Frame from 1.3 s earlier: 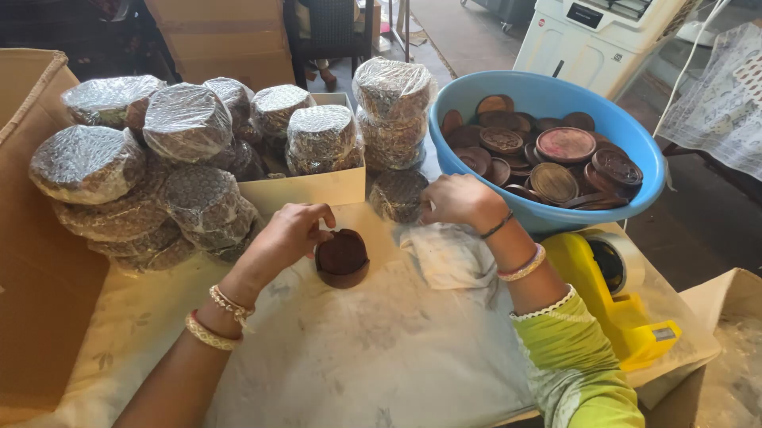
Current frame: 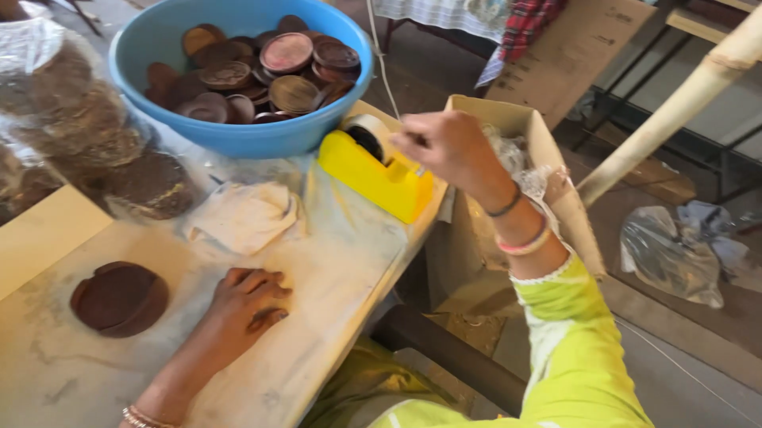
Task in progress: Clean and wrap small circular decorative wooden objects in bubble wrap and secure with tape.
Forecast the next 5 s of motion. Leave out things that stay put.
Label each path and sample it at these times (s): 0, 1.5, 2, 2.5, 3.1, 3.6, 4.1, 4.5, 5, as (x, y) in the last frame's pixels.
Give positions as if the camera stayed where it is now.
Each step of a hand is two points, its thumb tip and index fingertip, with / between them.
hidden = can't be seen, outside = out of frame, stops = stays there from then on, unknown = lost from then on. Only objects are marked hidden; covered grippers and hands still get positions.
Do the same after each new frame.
crumpled clear bubble wrap piece: (536, 190) (536, 190) (528, 221) (554, 215) (554, 215) (574, 198) (593, 195) (636, 174) (660, 161)
left hand: (282, 316)/(287, 297) (277, 311)/(284, 296) (279, 310)/(285, 294) (274, 313)/(283, 298) (276, 312)/(284, 296) (278, 313)/(287, 296) (289, 312)/(293, 299) (443, 264)/(445, 244) (504, 217)/(523, 209)
right hand: (393, 138)/(422, 145) (473, 267)/(465, 248) (496, 180)/(499, 180) (468, 221)/(462, 223) (489, 195)/(497, 180) (541, 164)/(533, 172) (554, 163)/(536, 173) (552, 170)/(549, 174) (520, 207)/(519, 181)

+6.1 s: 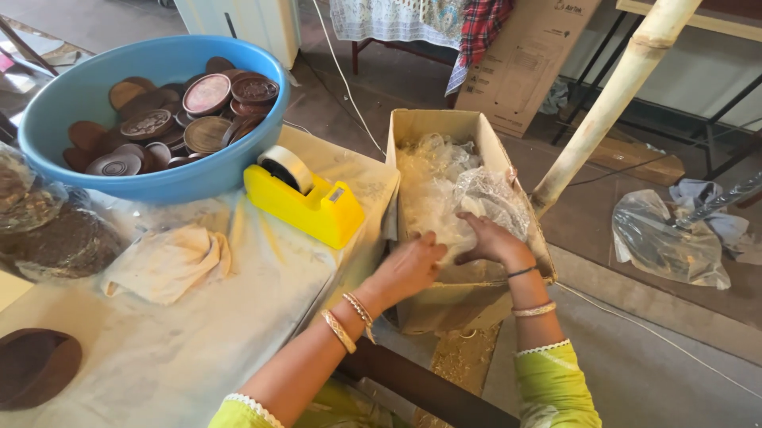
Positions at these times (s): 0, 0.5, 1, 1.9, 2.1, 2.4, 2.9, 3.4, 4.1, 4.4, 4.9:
long clear bubble wrap sheet: (443, 232) (440, 243) (443, 236) (487, 180) (427, 214) (369, 250) (309, 271) (269, 280) (148, 341) (144, 349) (175, 347)
left hand: (433, 267)/(435, 255) (475, 298)/(437, 296) (452, 264)/(450, 255) (428, 146)/(409, 111) (395, 164)/(377, 120) (348, 220)/(338, 180) (270, 262)/(246, 221) (167, 281)/(116, 244) outside outside (163, 405)/(110, 351)
right hand: (458, 265)/(457, 213) (461, 281)/(453, 250) (462, 289)/(466, 269) (453, 279)/(451, 258) (454, 267)/(449, 254) (462, 280)/(456, 236) (378, 336)/(382, 311) (321, 247)/(318, 232) (187, 281)/(188, 273) (163, 289)/(157, 280) (183, 329)/(177, 324)

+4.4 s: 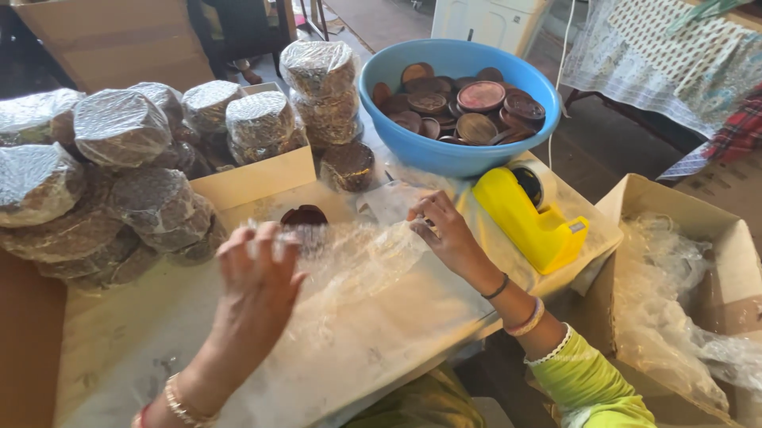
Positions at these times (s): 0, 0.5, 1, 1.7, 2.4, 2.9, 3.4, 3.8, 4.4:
long clear bubble wrap sheet: (348, 262) (353, 270) (367, 274) (381, 295) (392, 281) (393, 282) (400, 274) (393, 289) (732, 297)
left hand: (301, 277)/(287, 238) (371, 310)/(357, 251) (358, 291)/(360, 255) (377, 333)/(366, 260) (378, 342)/(386, 277) (375, 339)/(386, 275) (382, 333)/(384, 269) (363, 297)/(365, 282) (447, 322)/(458, 307)
right hand: (413, 227)/(415, 218) (402, 263)/(400, 257) (419, 276)/(424, 270) (422, 300)/(418, 264) (412, 200)/(412, 205) (404, 211)/(401, 198) (446, 169)/(450, 173) (423, 300)/(422, 272) (735, 300)/(718, 270)

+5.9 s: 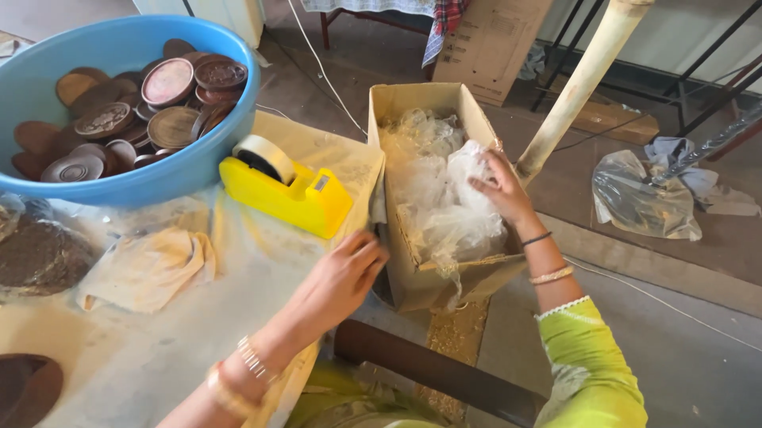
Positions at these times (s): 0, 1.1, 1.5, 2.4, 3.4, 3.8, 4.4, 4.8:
long clear bubble wrap sheet: (458, 214) (447, 236) (437, 254) (432, 229) (432, 229) hidden hidden hidden
crumpled clear bubble wrap piece: (506, 217) (506, 217) (472, 185) (480, 146) outside outside outside outside
left hand: (378, 266)/(383, 257) (439, 196)/(436, 193) (454, 202)/(446, 191) (417, 133)/(408, 129) (55, 329)/(38, 315) outside outside outside
right hand: (471, 180)/(477, 153) (460, 242)/(457, 235) (453, 274)/(442, 259) (455, 246)/(446, 217) (459, 210)/(454, 196) (201, 373)/(160, 324) (52, 250)/(12, 218) (76, 260)/(46, 239)

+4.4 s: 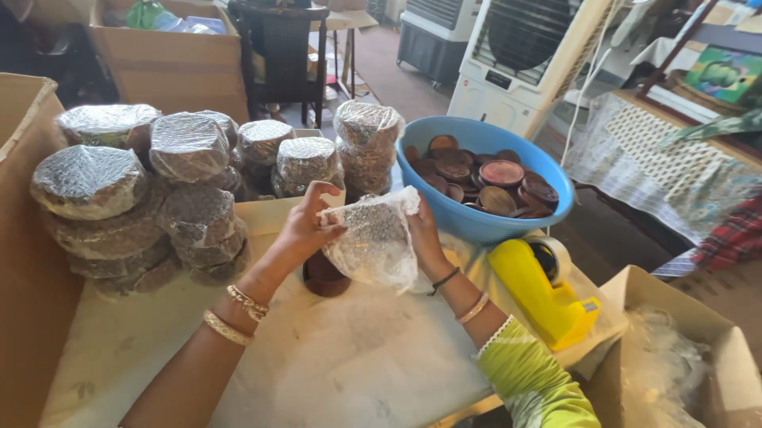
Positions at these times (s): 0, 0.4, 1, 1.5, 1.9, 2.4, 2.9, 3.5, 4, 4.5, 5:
crumpled clear bubble wrap piece: (375, 238) (370, 247) (378, 250) (358, 237) (358, 276) (355, 274) (359, 276) (360, 289) (359, 297) stops
left hand: (347, 230)/(336, 196) (322, 226)/(318, 206) (351, 250)/(378, 219) (318, 219)/(335, 194) (375, 249)/(380, 203) (335, 206)/(330, 204) (325, 204)/(322, 199) (356, 228)/(357, 222) (364, 236)/(360, 230) (355, 267)/(351, 255) (367, 244)/(367, 228)
right hand: (409, 213)/(415, 186) (405, 226)/(403, 205) (398, 218)/(392, 205) (406, 219)/(400, 210) (390, 233)/(381, 239) (377, 241)/(373, 233) (392, 225)/(385, 240) (375, 244)/(374, 246) (375, 243)/(377, 236) (424, 203)/(421, 208) (374, 243)/(375, 245)

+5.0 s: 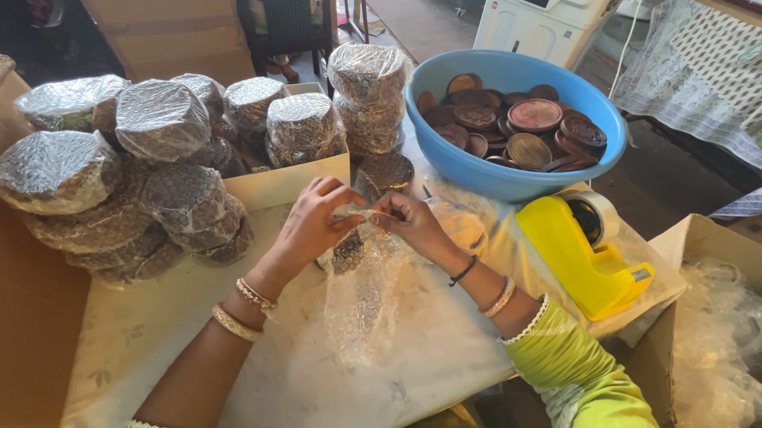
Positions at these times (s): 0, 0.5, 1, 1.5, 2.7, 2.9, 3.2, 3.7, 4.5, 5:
crumpled clear bubble wrap piece: (361, 285) (360, 287) (365, 284) (379, 288) (353, 261) (347, 268) (359, 268) (367, 268) (365, 276) (378, 262)
left hand: (363, 221)/(361, 203) (358, 207)/(354, 202) (370, 215)/(363, 202) (378, 232)/(369, 202) (298, 201)/(310, 175) (368, 215)/(368, 182) (349, 207)/(350, 198) (359, 204)/(354, 200) (366, 207)/(361, 206) (351, 198)/(346, 200)
right hand: (373, 217)/(375, 218) (372, 227)/(373, 224) (375, 216)/(374, 208) (378, 211)/(382, 212) (388, 207)/(386, 204) (377, 225)/(372, 207) (381, 220)/(381, 194) (388, 200)/(389, 199) (371, 220)/(374, 194) (443, 158)/(438, 162)

